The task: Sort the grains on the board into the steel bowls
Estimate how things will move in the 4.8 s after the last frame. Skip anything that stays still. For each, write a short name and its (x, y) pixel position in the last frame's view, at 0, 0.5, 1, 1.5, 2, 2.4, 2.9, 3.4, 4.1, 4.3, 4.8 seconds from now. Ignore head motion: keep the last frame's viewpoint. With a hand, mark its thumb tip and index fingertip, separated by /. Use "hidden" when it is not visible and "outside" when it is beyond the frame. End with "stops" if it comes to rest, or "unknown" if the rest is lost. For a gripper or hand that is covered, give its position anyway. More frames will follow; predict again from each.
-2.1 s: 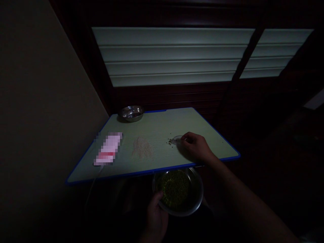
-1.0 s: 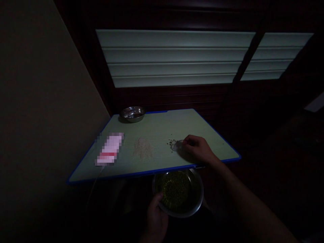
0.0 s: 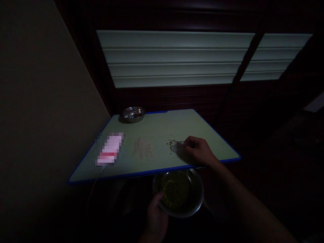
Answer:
right hand: (185, 148)/(185, 148) (184, 147)/(184, 147) (184, 147)/(184, 148) (181, 147)/(181, 148) (179, 149)/(180, 149) (186, 142)/(185, 143) (182, 142)/(181, 143) (182, 142)/(181, 143) (183, 141)/(182, 141) (183, 141)/(182, 142) (182, 142)/(180, 144)

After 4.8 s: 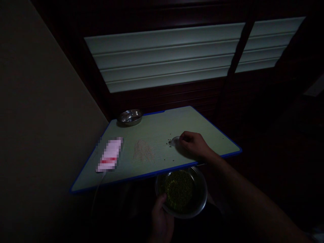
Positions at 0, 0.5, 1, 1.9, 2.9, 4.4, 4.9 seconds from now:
clear plastic spoon: (175, 140) (170, 145) (168, 154) (167, 155) (177, 130) (173, 140) (165, 149)
right hand: (181, 141)/(180, 142) (178, 146)/(176, 146) (176, 154)/(175, 154) (175, 156)/(175, 156) (181, 131)/(181, 131) (181, 138)/(179, 139) (172, 149)/(169, 149)

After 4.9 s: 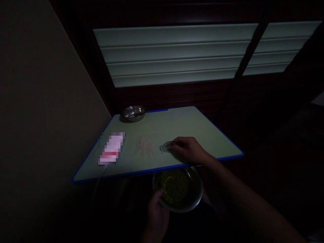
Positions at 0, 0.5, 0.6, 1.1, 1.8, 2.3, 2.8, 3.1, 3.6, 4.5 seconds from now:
clear plastic spoon: (166, 146) (163, 155) (163, 157) (171, 150) (179, 144) (179, 145) (177, 146) (178, 147) (178, 146) (176, 149)
right hand: (173, 147)/(170, 147) (171, 153)/(169, 153) (171, 156)/(169, 156) (181, 149)/(180, 151) (184, 145)/(184, 147) (186, 144)/(184, 146) (183, 146)/(183, 148) (184, 146)/(183, 149) (184, 146)/(184, 148) (182, 147)/(181, 150)

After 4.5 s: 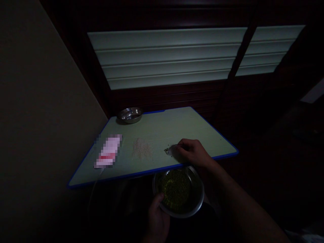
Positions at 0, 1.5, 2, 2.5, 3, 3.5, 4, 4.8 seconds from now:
clear plastic spoon: (173, 149) (165, 159) (163, 159) (169, 145) (171, 149) stops
right hand: (179, 148)/(178, 151) (173, 159)/(171, 159) (172, 158)/(170, 158) (176, 147)/(173, 148) (178, 148)/(178, 151) stops

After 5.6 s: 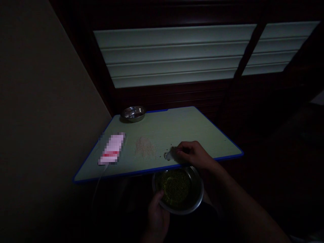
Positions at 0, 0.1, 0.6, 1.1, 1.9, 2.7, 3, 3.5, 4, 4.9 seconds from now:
clear plastic spoon: (169, 155) (169, 155) (169, 160) (170, 151) (168, 152) (168, 148) (166, 151) (163, 154) (166, 159) (177, 147)
right hand: (177, 153)/(176, 155) (177, 154)/(176, 157) (176, 160)/(176, 161) (178, 149)/(177, 152) (176, 151)/(175, 153) (176, 149)/(174, 151) (175, 150)/(173, 152) (170, 152)/(167, 153) (173, 158)/(170, 159) (186, 145)/(186, 148)

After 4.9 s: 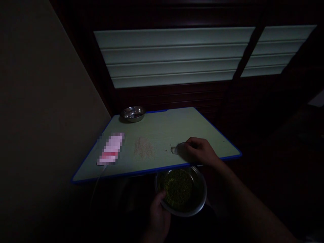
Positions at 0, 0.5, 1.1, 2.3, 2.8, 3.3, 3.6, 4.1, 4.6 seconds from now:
steel bowl of green mung beans: (181, 191) (181, 191) (181, 191) (179, 190) (179, 190) (179, 190) (179, 191) (176, 190) (174, 189)
clear plastic spoon: (177, 148) (176, 148) (177, 148) (171, 159) (173, 145) (170, 148) (171, 149) (167, 152) (163, 152)
left hand: (164, 189)/(165, 179) (164, 189)/(165, 177) (164, 189)/(166, 179) (162, 188)/(163, 177) (162, 188)/(162, 177) (162, 189)/(163, 178) (162, 189)/(162, 177) (161, 188)/(160, 176) (159, 187)/(158, 176)
right hand: (186, 145)/(186, 148) (183, 147)/(182, 150) (184, 147)/(184, 150) (178, 157)/(180, 160) (180, 146)/(179, 149) (178, 146)/(178, 150) (177, 148)/(178, 151) (174, 150)/(174, 153) (170, 151)/(170, 153)

